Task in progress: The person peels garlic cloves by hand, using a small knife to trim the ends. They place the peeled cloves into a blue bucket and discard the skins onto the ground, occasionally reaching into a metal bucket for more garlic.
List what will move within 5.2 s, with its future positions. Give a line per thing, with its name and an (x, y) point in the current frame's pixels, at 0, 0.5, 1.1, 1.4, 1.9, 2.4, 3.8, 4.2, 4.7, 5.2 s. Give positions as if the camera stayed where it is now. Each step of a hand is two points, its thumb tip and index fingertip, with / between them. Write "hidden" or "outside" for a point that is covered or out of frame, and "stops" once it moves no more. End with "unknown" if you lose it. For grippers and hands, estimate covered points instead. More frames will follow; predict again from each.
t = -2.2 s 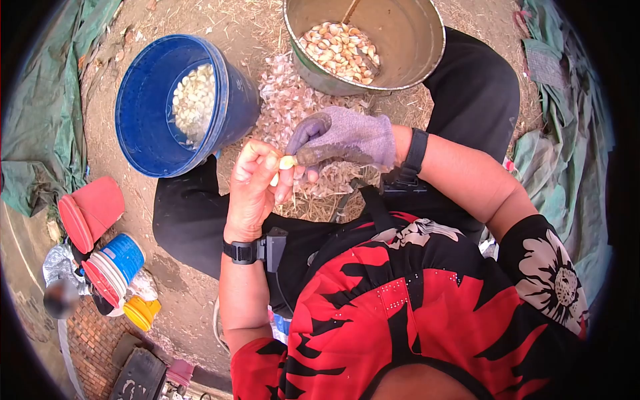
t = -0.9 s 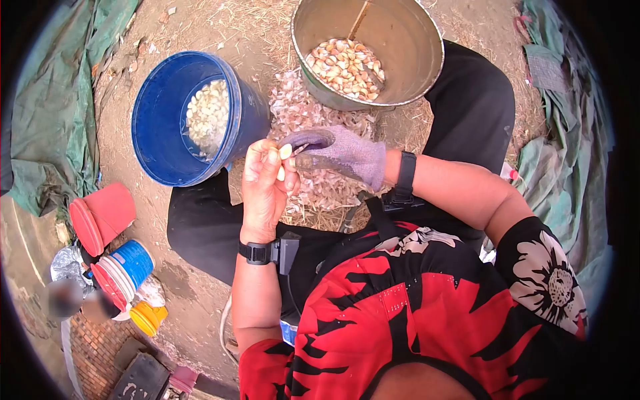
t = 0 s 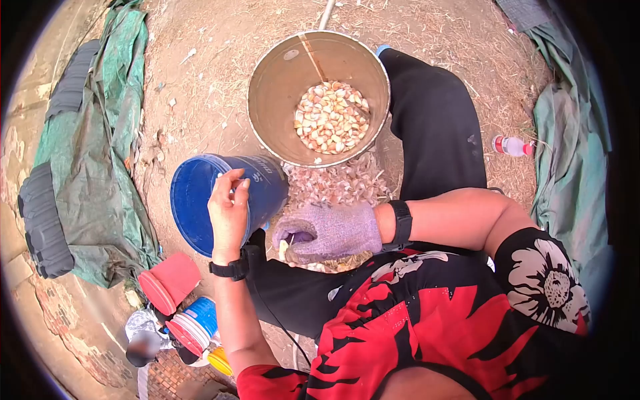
small knife: (358, 109) (358, 109) (351, 108) (346, 107) (256, 183) (280, 260) (277, 262) (283, 257) (285, 251) (287, 251)
pale garlic clove: (283, 247) (333, 158) (327, 124) (317, 143) (295, 178) (283, 241) stops
left hand: (244, 184)/(241, 174) (348, 115)/(353, 109) (364, 120)/(360, 118) (346, 115)/(352, 101) (254, 205)/(275, 186) (267, 265)/(289, 249) (286, 271)/(286, 256) (288, 264)/(287, 250) (288, 265)/(272, 249) (286, 264)/(273, 251)
right hand: (291, 258)/(284, 252) (347, 166)/(326, 150) (336, 132)/(331, 119) (329, 147)/(322, 143) (303, 181)/(292, 179) (291, 249)/(282, 239) (282, 247)/(282, 241) (284, 251)/(283, 245) (287, 252)/(284, 248) (290, 250)/(284, 249)

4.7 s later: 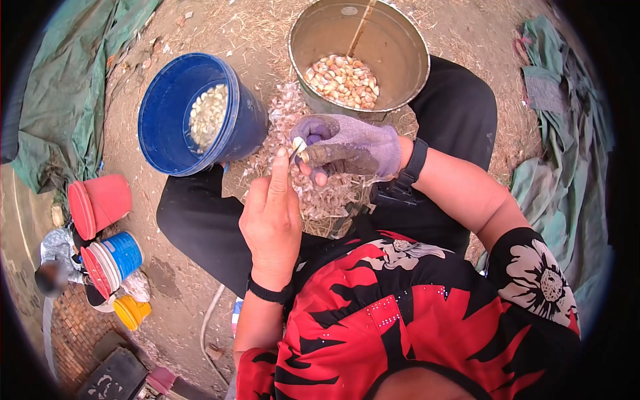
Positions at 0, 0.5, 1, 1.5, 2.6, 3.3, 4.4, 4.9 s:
small knife: (290, 163) (294, 162) (296, 164) (296, 166) (292, 171) (293, 173) (289, 181) (279, 186)
pale garlic clove: (299, 145) (299, 147) (299, 148) (298, 152) (295, 155) (295, 164) (294, 175) (293, 181)
left hand: (282, 185)/(280, 150) (280, 183)/(282, 152) (281, 183)/(283, 154) (280, 186)/(281, 156) (282, 193)/(281, 159) (282, 188)/(284, 159) (281, 195)/(277, 164) (292, 195)/(285, 170)
right hand: (306, 156)/(296, 155) (312, 153)/(295, 156) (312, 156)/(296, 160) (311, 157)/(296, 163) (306, 159)/(295, 166) (301, 173)/(300, 181) (299, 182)/(300, 190) (302, 184)/(295, 196)

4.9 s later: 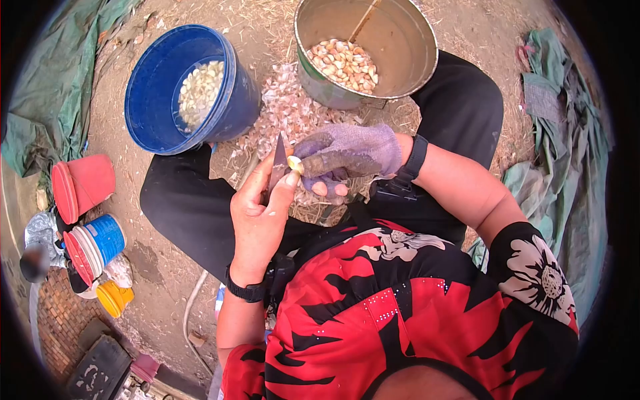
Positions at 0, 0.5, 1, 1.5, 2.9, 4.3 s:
small knife: (278, 168) (275, 164) (279, 172) (283, 178) (283, 183) (286, 183)
pale garlic clove: (295, 163) (292, 156) (291, 165) (294, 170) (293, 177) (294, 176)
left hand: (293, 178)/(285, 151) (280, 174)/(280, 156) (279, 185)/(287, 188) (284, 188)/(293, 191) (285, 194)/(294, 196) (286, 193)/(297, 188)
right hand: (306, 167)/(296, 180) (302, 151)/(288, 169) (294, 163)/(290, 177) (299, 167)/(289, 175) (299, 175)/(291, 183) (296, 174)/(290, 183)

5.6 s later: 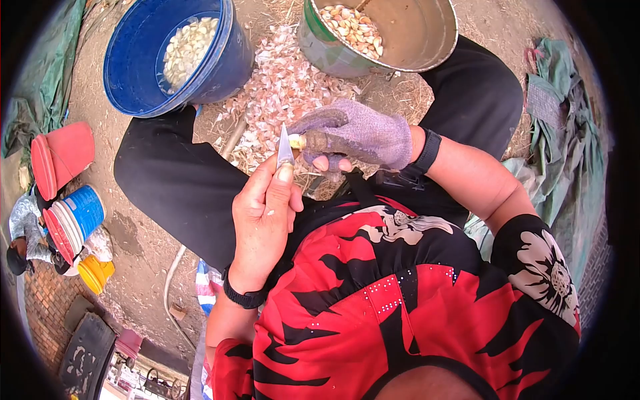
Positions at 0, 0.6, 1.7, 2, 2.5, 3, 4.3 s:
small knife: (284, 155) (283, 157) (288, 156) (293, 156) (260, 172) (278, 156) (274, 149)
pale garlic clove: (296, 141) (295, 143) (296, 147) (296, 155) (293, 140) (292, 139) (290, 134)
left hand: (286, 169)/(294, 156) (286, 172)/(292, 159) (291, 168)/(292, 154) (296, 170)/(302, 161) (245, 166)/(277, 175) (279, 165)/(279, 161) (270, 164)/(262, 146)

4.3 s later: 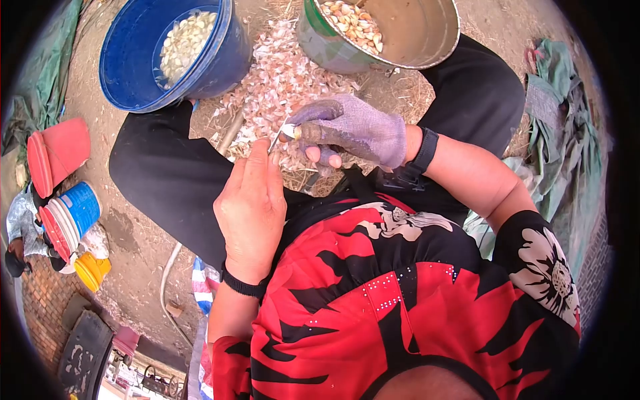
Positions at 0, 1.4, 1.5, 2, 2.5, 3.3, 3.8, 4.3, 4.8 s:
small knife: (273, 145) (213, 127) (212, 123) (204, 123) (112, 69) (214, 84) (297, 21) (368, 54) (368, 54)
pale garlic clove: (289, 130) (321, 125) (330, 120) (307, 135) (135, 45) hidden hidden hidden hidden
left hand: (269, 161)/(260, 142) (269, 132)/(265, 124) (283, 134)/(270, 106) (317, 144)/(306, 125) (133, 45)/(111, 57) (311, 73)/(310, 59) (381, 22)/outside (389, 39)/(391, 33) (306, 79)/(312, 71)
right hand: (304, 130)/(288, 137) (342, 119)/(312, 145) (354, 111)/(318, 138) (350, 102)/(327, 114) (318, 95)/(319, 116) (314, 60)/(302, 74) (356, 54)/(346, 67) (339, 94)/(330, 109) (366, 72)/(356, 82)

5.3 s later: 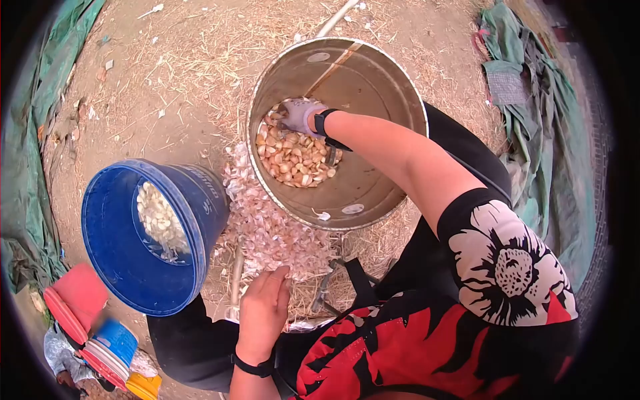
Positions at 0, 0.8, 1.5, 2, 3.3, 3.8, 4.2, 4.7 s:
handful of garlic cloves: hidden hidden (316, 115) (343, 111) (351, 340) (349, 341) (347, 339) (339, 330)
left hand: (285, 287)/(285, 271) (272, 290)/(267, 272) (284, 293)/(284, 274) (306, 301)/(305, 284) (319, 364)/(304, 357) (319, 360)/(306, 351) (310, 355)/(307, 353) (315, 351)/(301, 345)
right hand: (281, 123)/(284, 111) (279, 166)/(279, 162) (300, 100)/(293, 105) (356, 66)/(328, 68) (333, 353)/(310, 345) (330, 348)/(314, 344) (330, 351)/(309, 340) (316, 339)/(307, 335)

